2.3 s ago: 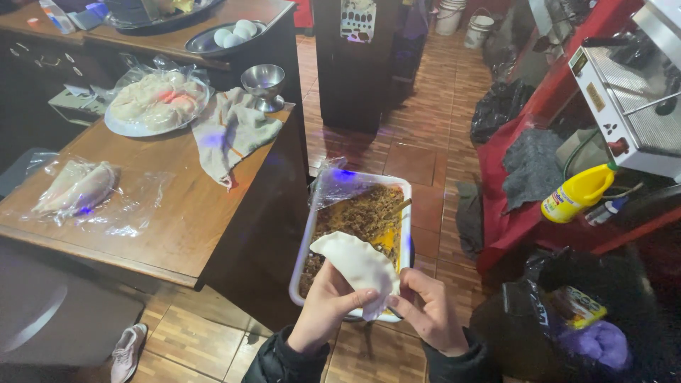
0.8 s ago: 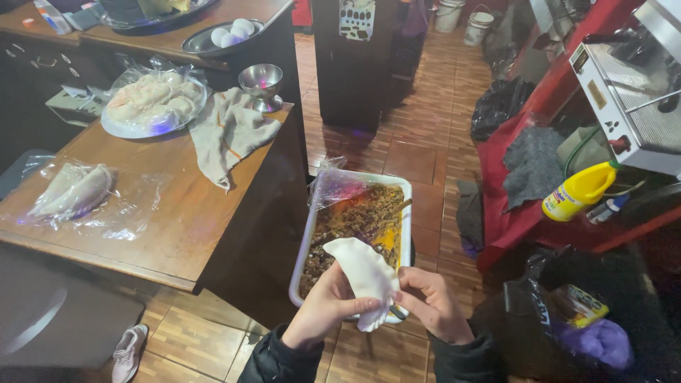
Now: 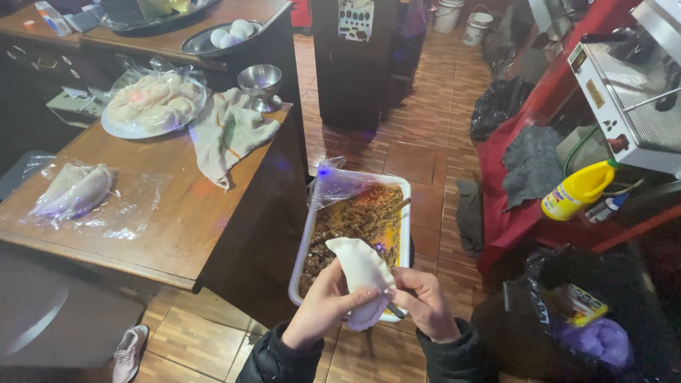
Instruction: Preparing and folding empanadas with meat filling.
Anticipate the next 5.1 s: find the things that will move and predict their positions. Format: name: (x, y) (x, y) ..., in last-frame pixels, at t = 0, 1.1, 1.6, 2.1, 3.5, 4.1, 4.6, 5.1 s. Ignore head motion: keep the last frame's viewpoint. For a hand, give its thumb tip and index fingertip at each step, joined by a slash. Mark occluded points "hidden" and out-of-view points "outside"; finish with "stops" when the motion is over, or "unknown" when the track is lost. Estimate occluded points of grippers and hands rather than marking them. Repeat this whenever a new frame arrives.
folded raw empanada: (363, 278) (364, 287) (364, 289) (367, 291) (365, 290) (368, 296) stops
left hand: (371, 293)/(370, 259) (371, 303)/(375, 269) (373, 310)/(377, 275) (377, 317)/(381, 280) (377, 325)/(378, 277) (377, 331)/(380, 286) (371, 330)/(375, 287) (373, 336)/(375, 292)
right hand: (392, 292)/(381, 291) (388, 306)/(392, 305) (394, 305)/(391, 303) (392, 301)/(400, 308) (390, 299)/(395, 305) (385, 308)/(386, 307) (389, 309)/(394, 312) (391, 302)/(402, 308)

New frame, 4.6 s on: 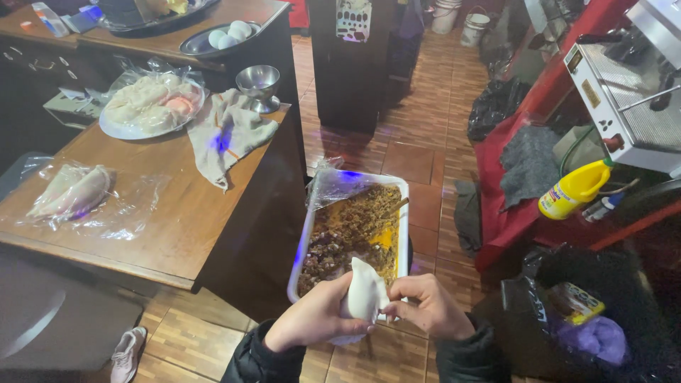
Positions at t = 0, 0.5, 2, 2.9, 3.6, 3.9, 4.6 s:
folded raw empanada: (364, 296) (364, 300) (370, 313) (368, 315) (371, 321) (369, 312) (365, 291)
left hand: (368, 328)/(371, 285) (369, 334)/(371, 290) (370, 350)/(379, 305) (379, 345)/(372, 315) (380, 352)/(374, 322) (376, 345)/(371, 316) (386, 319)/(378, 291)
right hand: (385, 307)/(390, 309) (387, 300)/(398, 306) (385, 306)/(391, 306) (383, 316)/(383, 309) (382, 316)/(386, 310) (380, 304)/(385, 307) (389, 287)/(373, 255)

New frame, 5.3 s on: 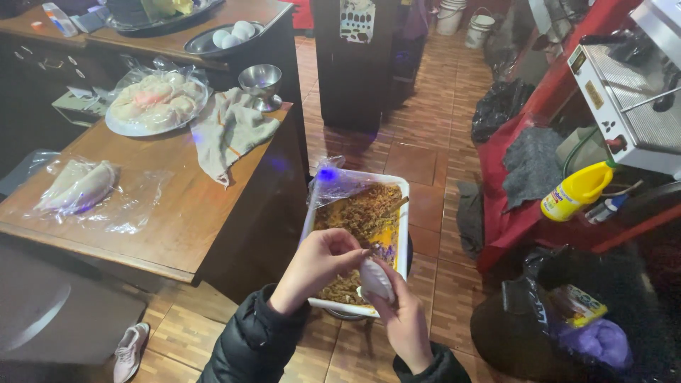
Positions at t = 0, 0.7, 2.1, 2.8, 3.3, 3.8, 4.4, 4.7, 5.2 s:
folded raw empanada: (376, 281) (374, 281) (333, 296) (151, 237) (98, 211) (115, 208) (81, 201) stops
left hand: (364, 248)/(357, 257) (361, 253)/(363, 250) (318, 261)/(317, 260) (148, 269)/(144, 243) (88, 234)/(97, 221) (94, 225)/(86, 219) (115, 251)/(85, 220) (136, 237)/(106, 198) (152, 205)/(133, 169)
right hand: (369, 296)/(377, 261) (370, 295)/(377, 262) (337, 302)/(333, 269) (165, 229)/(160, 215) (109, 180)/(104, 189) (136, 180)/(137, 179) (145, 215)/(112, 197) (69, 227)/(56, 191) (193, 175)/(192, 140)

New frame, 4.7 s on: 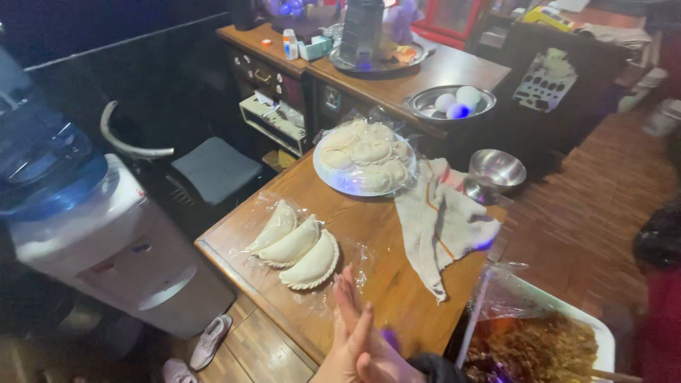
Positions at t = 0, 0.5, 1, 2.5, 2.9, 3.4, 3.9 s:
white dish towel with orange stripe: (441, 219) (441, 219) (438, 213) (404, 276) (453, 282) outside outside
footed steel cup: (495, 173) (495, 173) (493, 173) (470, 169) stops
left hand: (397, 355)/(366, 286) (405, 308)/(391, 255) (470, 259)/(455, 210) (365, 205)/(371, 206) (383, 203)/(379, 197) (424, 338)/(442, 350) outside
right hand: (357, 337)/(342, 277) (426, 265)/(442, 229) (492, 199)/(521, 168) (443, 244)/(436, 233) (487, 259)/(474, 244) outside/(446, 373) outside

